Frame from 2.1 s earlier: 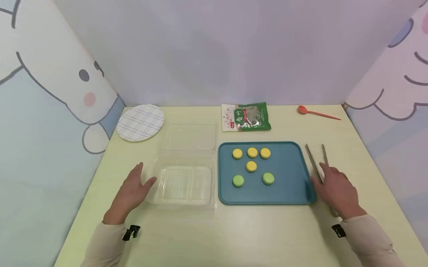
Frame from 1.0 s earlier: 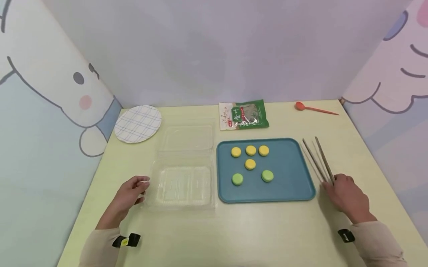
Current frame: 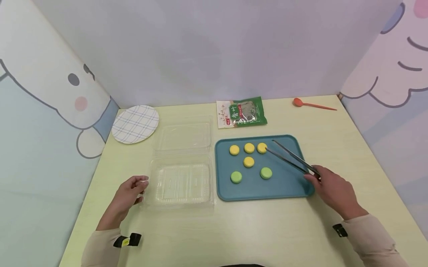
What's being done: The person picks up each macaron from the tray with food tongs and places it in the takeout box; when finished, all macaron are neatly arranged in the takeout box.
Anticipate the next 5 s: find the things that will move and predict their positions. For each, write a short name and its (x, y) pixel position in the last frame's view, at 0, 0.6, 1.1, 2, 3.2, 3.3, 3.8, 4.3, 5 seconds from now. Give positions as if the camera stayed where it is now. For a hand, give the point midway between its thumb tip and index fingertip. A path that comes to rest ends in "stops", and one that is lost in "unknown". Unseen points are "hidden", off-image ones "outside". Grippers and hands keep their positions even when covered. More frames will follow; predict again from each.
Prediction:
metal food tongs: (298, 163) (290, 161) (289, 161) (268, 158) (225, 162) (224, 163) (217, 163) (221, 165) (245, 162)
yellow macaron: (262, 148) (262, 148) (263, 147) (240, 146) (199, 162) (199, 162) (198, 164) stops
right hand: (311, 176) (305, 175) (302, 172) (282, 169) (232, 169) (230, 169) (228, 164) (229, 172) (257, 173)

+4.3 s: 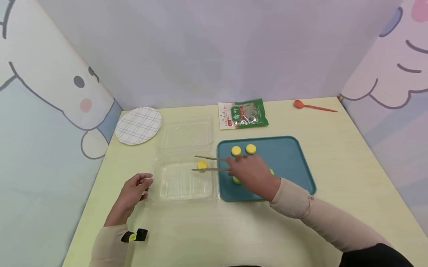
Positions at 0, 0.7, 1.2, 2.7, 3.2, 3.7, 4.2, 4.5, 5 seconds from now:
metal food tongs: (223, 165) (247, 163) (265, 161) (279, 163) (272, 159) (264, 162) (253, 166) (245, 170) (234, 177)
yellow macaron: (251, 149) (251, 149) (251, 149) (250, 148) (242, 145) (233, 150) (221, 157) (213, 163) (202, 178)
right hand: (231, 172) (259, 173) (277, 172) (291, 173) (284, 170) (277, 170) (264, 174) (259, 177) (245, 185)

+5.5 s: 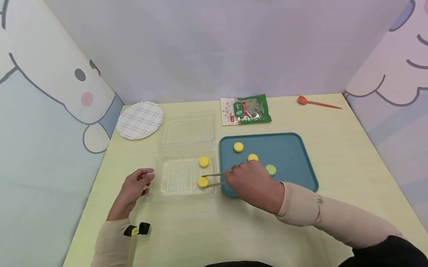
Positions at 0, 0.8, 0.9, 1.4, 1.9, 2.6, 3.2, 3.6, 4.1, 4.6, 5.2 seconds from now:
metal food tongs: (226, 179) (232, 174) (233, 173) (240, 168) (253, 162) (264, 159) (265, 158) (265, 158) (259, 156) (250, 155) (229, 160)
yellow macaron: (239, 147) (239, 147) (239, 147) (239, 147) (239, 147) (239, 147) (239, 147) (238, 147) (231, 146) (220, 146) (200, 155)
right hand: (242, 181) (240, 182) (240, 180) (247, 176) (261, 170) (272, 166) (273, 164) (272, 165) (268, 164) (258, 163) (236, 166)

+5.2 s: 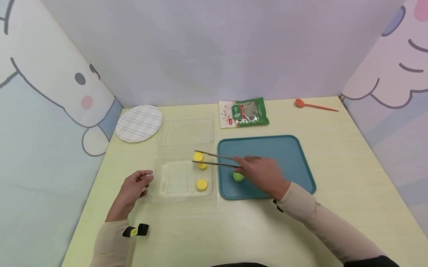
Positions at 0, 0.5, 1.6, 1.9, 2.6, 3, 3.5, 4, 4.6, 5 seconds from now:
metal food tongs: (227, 162) (217, 163) (210, 160) (211, 161) (210, 161) (214, 161) (228, 155) (240, 157) (259, 158) (266, 162)
yellow macaron: (199, 156) (189, 163) (186, 163) stops
right hand: (234, 168) (221, 167) (214, 166) (214, 166) (214, 166) (218, 165) (233, 161) (248, 163) (270, 167) (276, 170)

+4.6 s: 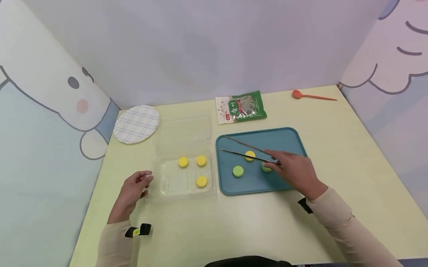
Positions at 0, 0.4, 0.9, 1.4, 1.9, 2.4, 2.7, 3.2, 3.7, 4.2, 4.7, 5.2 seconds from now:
metal food tongs: (256, 154) (263, 157) (271, 161) (277, 163) (275, 163) (265, 157) (258, 156) (244, 158) (230, 168) (220, 174) (213, 178) (210, 180)
yellow macaron: (250, 156) (250, 156) (250, 156) (250, 156) (246, 155) (235, 150) (228, 150) (215, 153) (200, 166) (190, 176) (186, 181) (184, 183)
right hand: (268, 161) (274, 164) (281, 168) (288, 170) (286, 169) (275, 164) (268, 162) (254, 165) (239, 175) (226, 180) (216, 185) (216, 187)

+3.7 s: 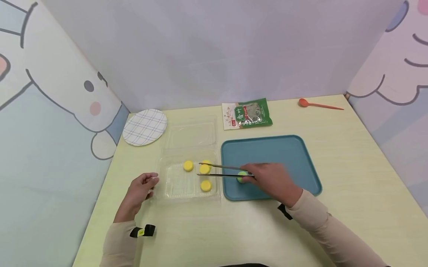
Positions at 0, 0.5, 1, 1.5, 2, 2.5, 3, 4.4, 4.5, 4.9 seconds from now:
metal food tongs: (234, 172) (224, 178) (217, 182) (215, 184) (215, 183) (221, 176) (242, 173) (271, 183) (270, 184) (271, 186)
yellow macaron: (205, 169) (195, 179) (190, 184) stops
right hand: (243, 179) (230, 184) (220, 188) (220, 191) (218, 188) (229, 183) (252, 182) (283, 192) stops

